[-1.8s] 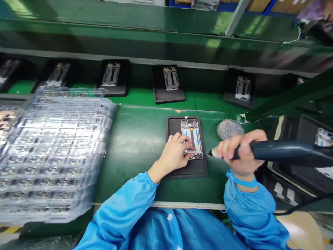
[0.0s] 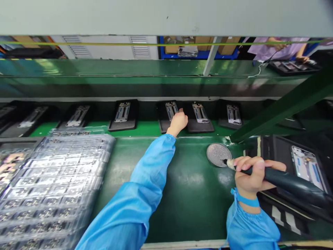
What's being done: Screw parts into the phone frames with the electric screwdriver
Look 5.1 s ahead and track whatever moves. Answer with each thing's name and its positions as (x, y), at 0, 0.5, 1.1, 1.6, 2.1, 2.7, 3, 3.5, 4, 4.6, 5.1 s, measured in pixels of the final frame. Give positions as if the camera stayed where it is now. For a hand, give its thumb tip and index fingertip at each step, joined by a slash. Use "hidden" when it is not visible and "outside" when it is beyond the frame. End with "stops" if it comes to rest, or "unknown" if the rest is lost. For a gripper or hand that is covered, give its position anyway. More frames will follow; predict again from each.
dark electric screwdriver: (278, 178) (267, 158) (260, 154) (221, 147) (201, 143) (198, 144) (208, 151) (225, 161) (239, 164) (240, 164) (266, 155)
black tray with phone frame: (199, 117) (226, 116) stops
black tray with phone frame: (169, 115) (171, 122) (175, 185) (176, 187) stops
small dark phone part: hidden hidden hidden hidden hidden hidden hidden (51, 144) (167, 187) (186, 195) hidden
left hand: (182, 118)/(181, 115) (167, 135)/(169, 135) (169, 214)/(175, 215) (177, 161)/(178, 150) (179, 162)/(180, 152) (173, 167)/(174, 157) (97, 172)/(100, 174) (68, 131)/(55, 138) (166, 184)/(163, 190) (183, 195)/(185, 195) (183, 189)/(185, 182)
right hand: (256, 159)/(264, 166) (249, 145)/(254, 152) (241, 143)/(250, 148) (200, 142)/(208, 144) (184, 140)/(193, 142) (177, 145)/(188, 145) unknown

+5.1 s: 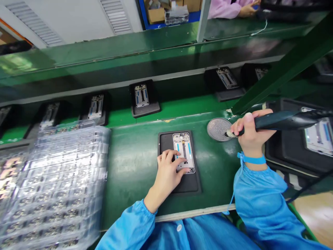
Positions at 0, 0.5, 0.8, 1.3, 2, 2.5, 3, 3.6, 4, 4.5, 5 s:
dark electric screwdriver: (271, 122) (269, 117) (268, 119) (249, 139) (222, 148) (230, 155) (281, 137) (269, 123) (262, 121) (269, 125) (200, 126)
black tray with phone frame: (179, 163) (179, 163) (179, 163) (179, 163) (179, 163) (184, 153) (194, 93) (202, 88) stops
black tray with phone frame: (144, 98) (144, 98) (144, 98) (144, 98) (144, 98) (144, 98) (144, 98) (163, 120) (178, 165) (184, 170) (187, 172)
left hand: (186, 167)/(187, 161) (191, 158)/(185, 143) (192, 158)/(186, 143) (192, 159)/(190, 140) (194, 156)/(191, 141) (165, 153)/(165, 143) (185, 100)/(179, 91) (170, 138)/(169, 137) (183, 196)/(186, 197) (172, 146)/(173, 136) (177, 147)/(177, 138)
right hand: (245, 113)/(251, 119) (246, 111)/(254, 116) (244, 111)/(252, 117) (229, 138)/(231, 138) (200, 152)/(206, 150) (205, 154)/(212, 153) (259, 122)/(265, 129) (248, 114)/(254, 118) (244, 112)/(251, 117) (242, 116)/(251, 121) (177, 127)/(188, 128)

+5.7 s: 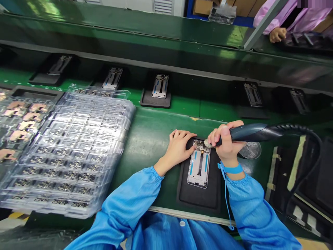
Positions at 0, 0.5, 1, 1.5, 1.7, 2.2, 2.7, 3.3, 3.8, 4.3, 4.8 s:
dark electric screwdriver: (243, 133) (231, 135) (252, 146) (274, 159) (284, 160) (286, 159) (296, 158) (304, 146) (301, 144) (310, 162) (269, 162)
small dark phone part: hidden hidden (48, 143) (83, 130) (174, 164) (197, 180) (196, 180) hidden hidden hidden hidden
left hand: (194, 146)/(197, 137) (188, 152)/(192, 143) (68, 135)/(67, 138) (104, 125)/(98, 123) (171, 163)/(171, 165) (197, 180)/(196, 181) (195, 179)/(193, 177) (203, 160)/(206, 148) (204, 161)/(207, 149) (203, 159)/(210, 146) (206, 159)/(211, 148)
right hand: (222, 127)/(226, 131) (206, 133)/(214, 135) unknown

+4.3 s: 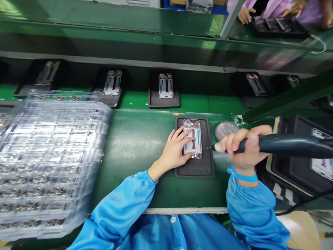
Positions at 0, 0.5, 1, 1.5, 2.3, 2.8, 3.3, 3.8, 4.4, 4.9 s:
dark electric screwdriver: (276, 144) (240, 149) (234, 157) (306, 156) (279, 133) (279, 132) (282, 138) (226, 131) (211, 133) (231, 138)
black tray with phone frame: (194, 147) (194, 147) (193, 148) (207, 102) (221, 89) stops
black tray with phone frame: (164, 89) (164, 89) (164, 89) (164, 89) (179, 119) (183, 170) stops
left hand: (190, 154)/(195, 140) (192, 154)/(196, 141) (176, 152)/(172, 138) (185, 98)/(183, 93) (169, 138)/(176, 140) (173, 158)/(178, 156) (180, 145)/(181, 134) (184, 146)/(184, 134) (184, 148)/(184, 136) (18, 170)/(26, 173)
right hand: (250, 136)/(250, 138) (215, 148)/(218, 147) (198, 156)/(207, 152) (303, 135)/(287, 142) (261, 120)/(263, 126) (260, 120)/(262, 126) (258, 125)/(260, 130) (201, 128)/(208, 130) (187, 133)/(197, 133) unknown

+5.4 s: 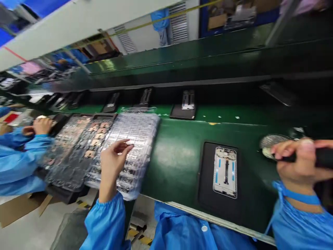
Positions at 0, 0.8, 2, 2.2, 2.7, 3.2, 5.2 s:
dark electric screwdriver: (315, 156) outside outside outside outside outside hidden
black tray with phone frame: (185, 105) (185, 105) (185, 105) (185, 105) (185, 105) (185, 105) (219, 99)
small dark phone part: (131, 143) (227, 189) hidden hidden hidden hidden hidden
left hand: (136, 146)/(134, 146) (225, 189)/(227, 188) (230, 165)/(229, 155) (232, 161)/(230, 150) (234, 163)/(231, 151) (230, 162)/(232, 153) (235, 110)/(229, 102)
right hand: (299, 144)/(319, 149) (295, 137)/(303, 144) outside (331, 124)/outside (323, 121)/outside (329, 128)/outside unknown

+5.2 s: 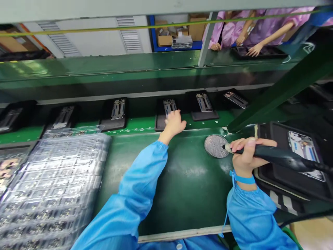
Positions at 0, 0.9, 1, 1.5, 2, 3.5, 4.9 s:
dark electric screwdriver: hidden (256, 141) (256, 141) (221, 139) (190, 137) hidden (241, 149)
black tray with phone frame: (168, 115) (173, 169) (175, 179) (177, 183) stops
small dark phone part: hidden hidden hidden hidden hidden (19, 192) (188, 189)
left hand: (184, 121)/(180, 114) (165, 201)/(177, 203) (168, 212)/(179, 214) (171, 157)/(172, 147) (174, 159)/(175, 149) (33, 188)/(29, 187) (185, 188)/(181, 189)

